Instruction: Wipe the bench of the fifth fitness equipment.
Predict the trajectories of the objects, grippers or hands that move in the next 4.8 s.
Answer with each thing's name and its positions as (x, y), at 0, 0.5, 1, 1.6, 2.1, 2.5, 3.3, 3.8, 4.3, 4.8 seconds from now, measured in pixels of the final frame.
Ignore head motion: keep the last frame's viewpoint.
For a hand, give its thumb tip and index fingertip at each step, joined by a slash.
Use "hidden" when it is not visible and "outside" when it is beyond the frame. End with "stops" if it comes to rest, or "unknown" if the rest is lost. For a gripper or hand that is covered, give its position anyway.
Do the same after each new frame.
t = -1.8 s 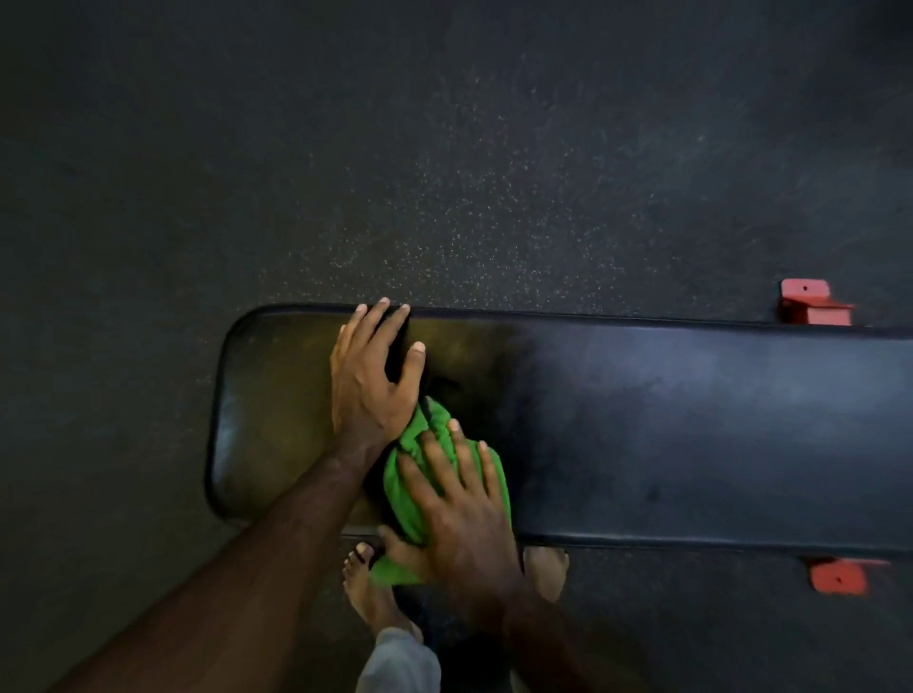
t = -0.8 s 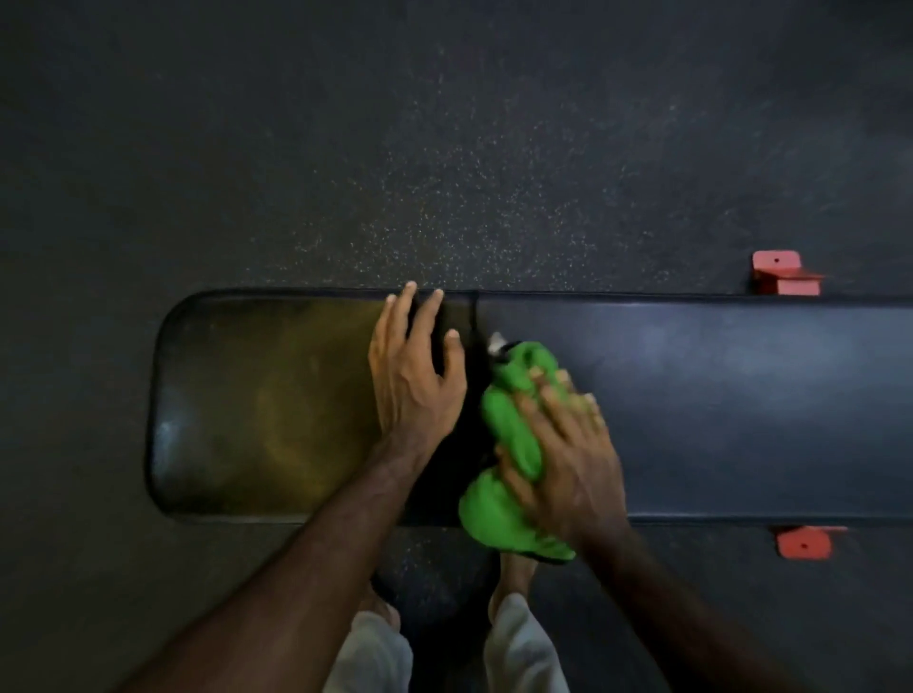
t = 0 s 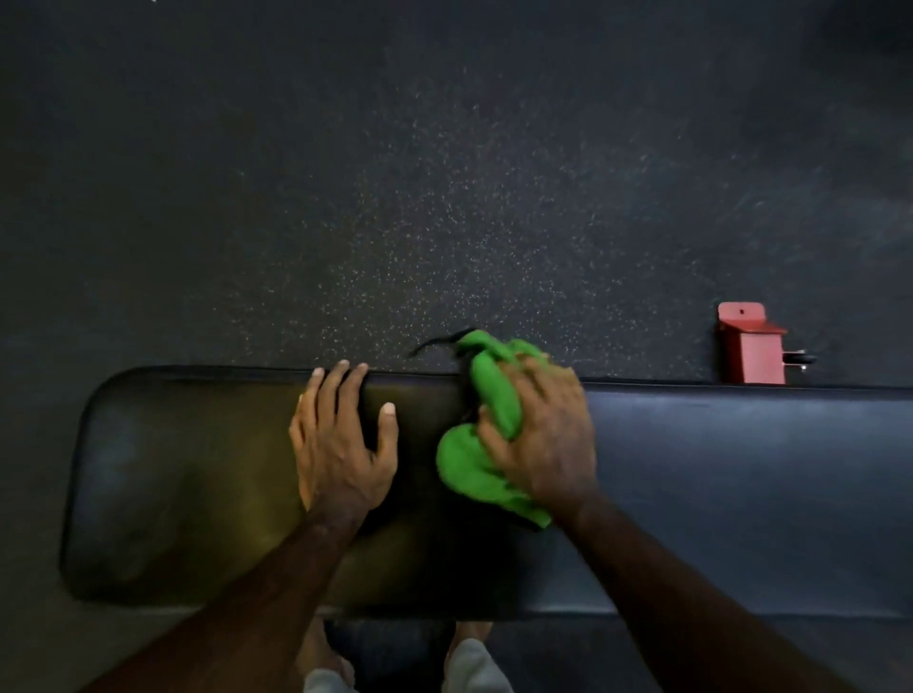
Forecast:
green towel: (499, 421) (548, 446) (566, 539) (541, 572) (583, 543) (588, 541) (398, 513) (245, 465) (386, 474) (807, 487)
left hand: (384, 408)/(357, 371) (400, 411)/(362, 370) (497, 463)/(487, 407) (523, 498)/(506, 437) (538, 500)/(513, 434) (523, 502)/(505, 439) (154, 496)/(90, 491) (146, 502)/(98, 485) (342, 471)/(336, 417) (778, 469)/(746, 416)
right hand: (485, 416)/(507, 364) (534, 441)/(568, 390) (544, 537)/(600, 497) (509, 597)/(548, 530) (555, 554)/(596, 503) (565, 550)/(610, 496) (369, 521)/(396, 450) (214, 465)/(244, 403) (352, 480)/(374, 421) (790, 495)/(812, 440)

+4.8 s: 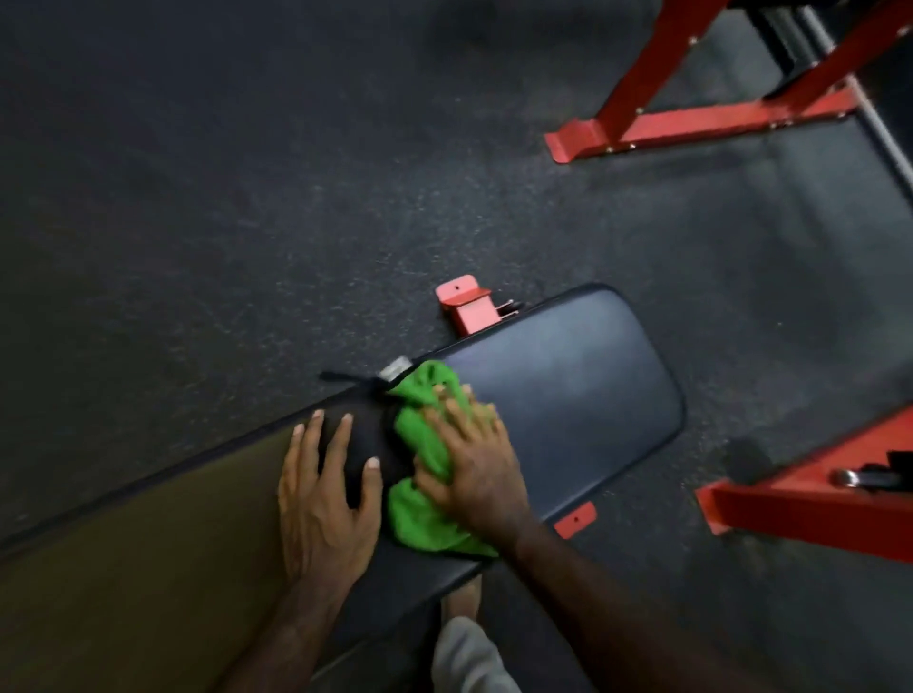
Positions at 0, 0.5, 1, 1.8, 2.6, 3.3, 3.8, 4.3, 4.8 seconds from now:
green towel: (432, 454) (562, 384) (490, 411) outside outside outside outside outside outside
left hand: (370, 463)/(345, 422) (447, 418)/(421, 381) (420, 430)/(398, 387) outside outside outside outside outside outside
right hand: (418, 471)/(426, 409) (550, 388)/(560, 341) (473, 425)/(482, 365) outside outside outside outside outside outside

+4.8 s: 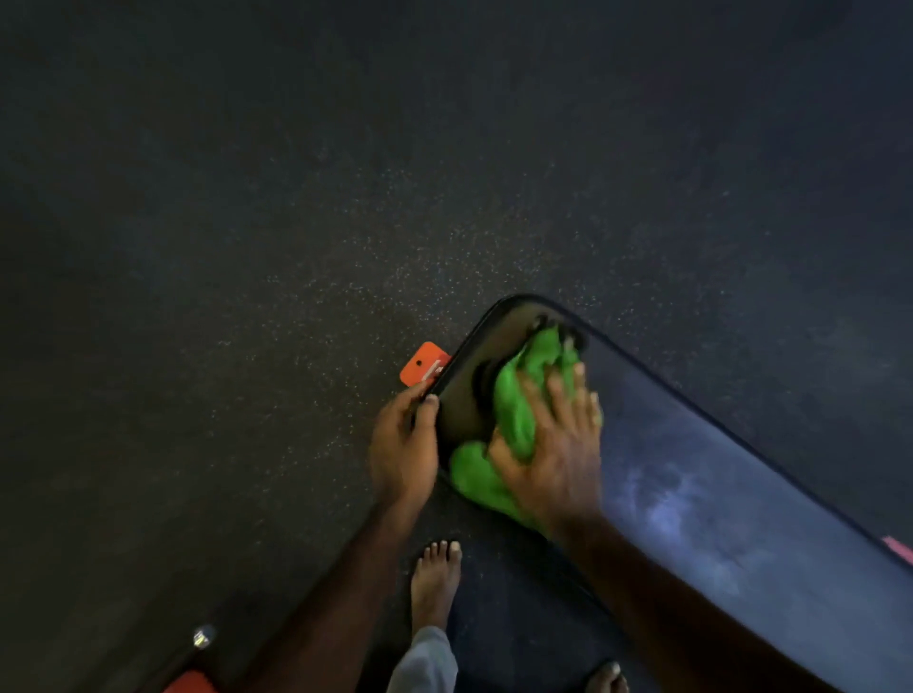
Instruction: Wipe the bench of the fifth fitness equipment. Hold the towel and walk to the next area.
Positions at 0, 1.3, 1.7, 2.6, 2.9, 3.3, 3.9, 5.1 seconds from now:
green towel: (519, 423) (618, 522) (680, 574) (719, 599) (735, 560) outside hidden hidden
left hand: (428, 399)/(430, 388) (626, 496)/(607, 458) (698, 542)/(691, 498) (710, 524)/(693, 480) (746, 510)/(726, 480) outside unknown
right hand: (494, 443)/(520, 376) (553, 572)/(616, 492) (589, 605)/(655, 543) (696, 617)/(734, 541) (721, 554)/(732, 507) outside unknown

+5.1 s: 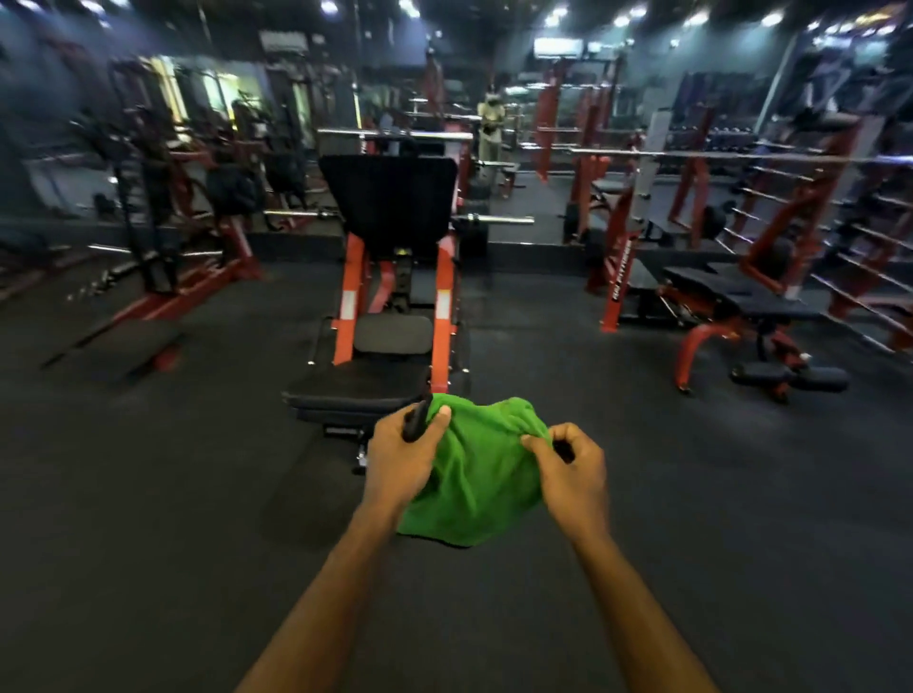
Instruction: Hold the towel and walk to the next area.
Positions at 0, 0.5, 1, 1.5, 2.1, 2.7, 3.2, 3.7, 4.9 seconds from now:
green towel: (475, 469) (364, 332) (292, 293) (164, 290) outside outside outside outside outside
left hand: (450, 408)/(451, 415) (338, 281)/(333, 300) (220, 251)/(229, 262) (77, 244)/(82, 241) outside outside outside outside outside
right hand: (523, 441)/(535, 458) (401, 311)/(397, 313) (303, 280)/(301, 267) (143, 252)/(138, 268) outside outside outside outside outside

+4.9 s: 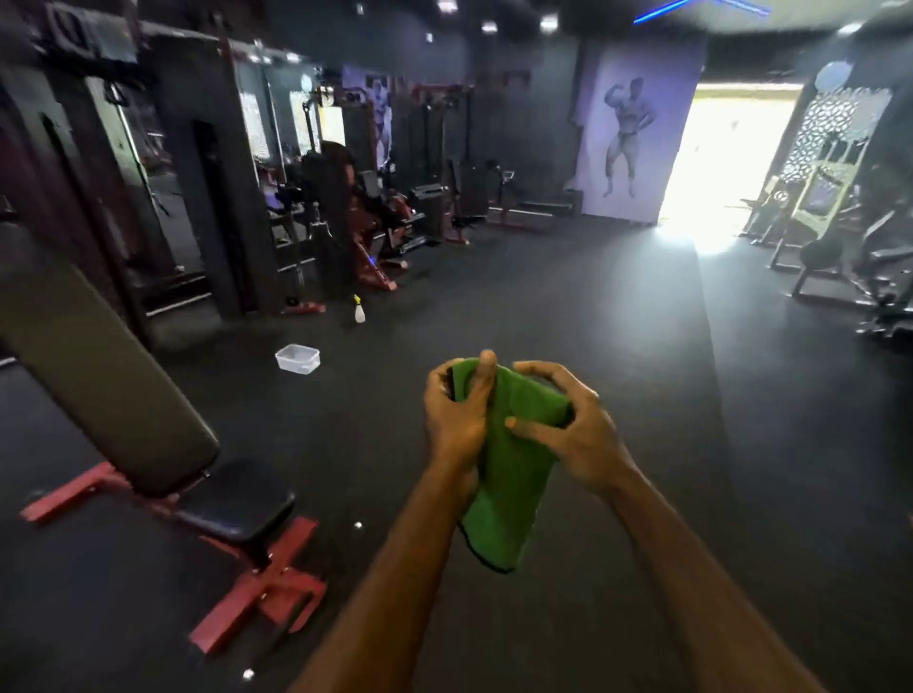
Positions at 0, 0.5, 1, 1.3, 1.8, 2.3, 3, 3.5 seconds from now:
green towel: (508, 457) (446, 291) (402, 239) (392, 239) (367, 221) (329, 209) (293, 221) (289, 245)
left hand: (495, 358)/(481, 372) (423, 249)/(428, 266) (389, 232)/(389, 240) (383, 236)/(382, 235) (359, 222)/(353, 214) (319, 203)/(320, 203) (287, 223)/(282, 216) (274, 235)/(268, 233)
right hand: (505, 424)/(518, 377) (455, 255)/(453, 248) (402, 225)/(402, 223) (398, 228)/(396, 225) (374, 218)/(370, 211) (336, 195)/(328, 203) (295, 218)/(290, 215) (287, 243)/(282, 243)

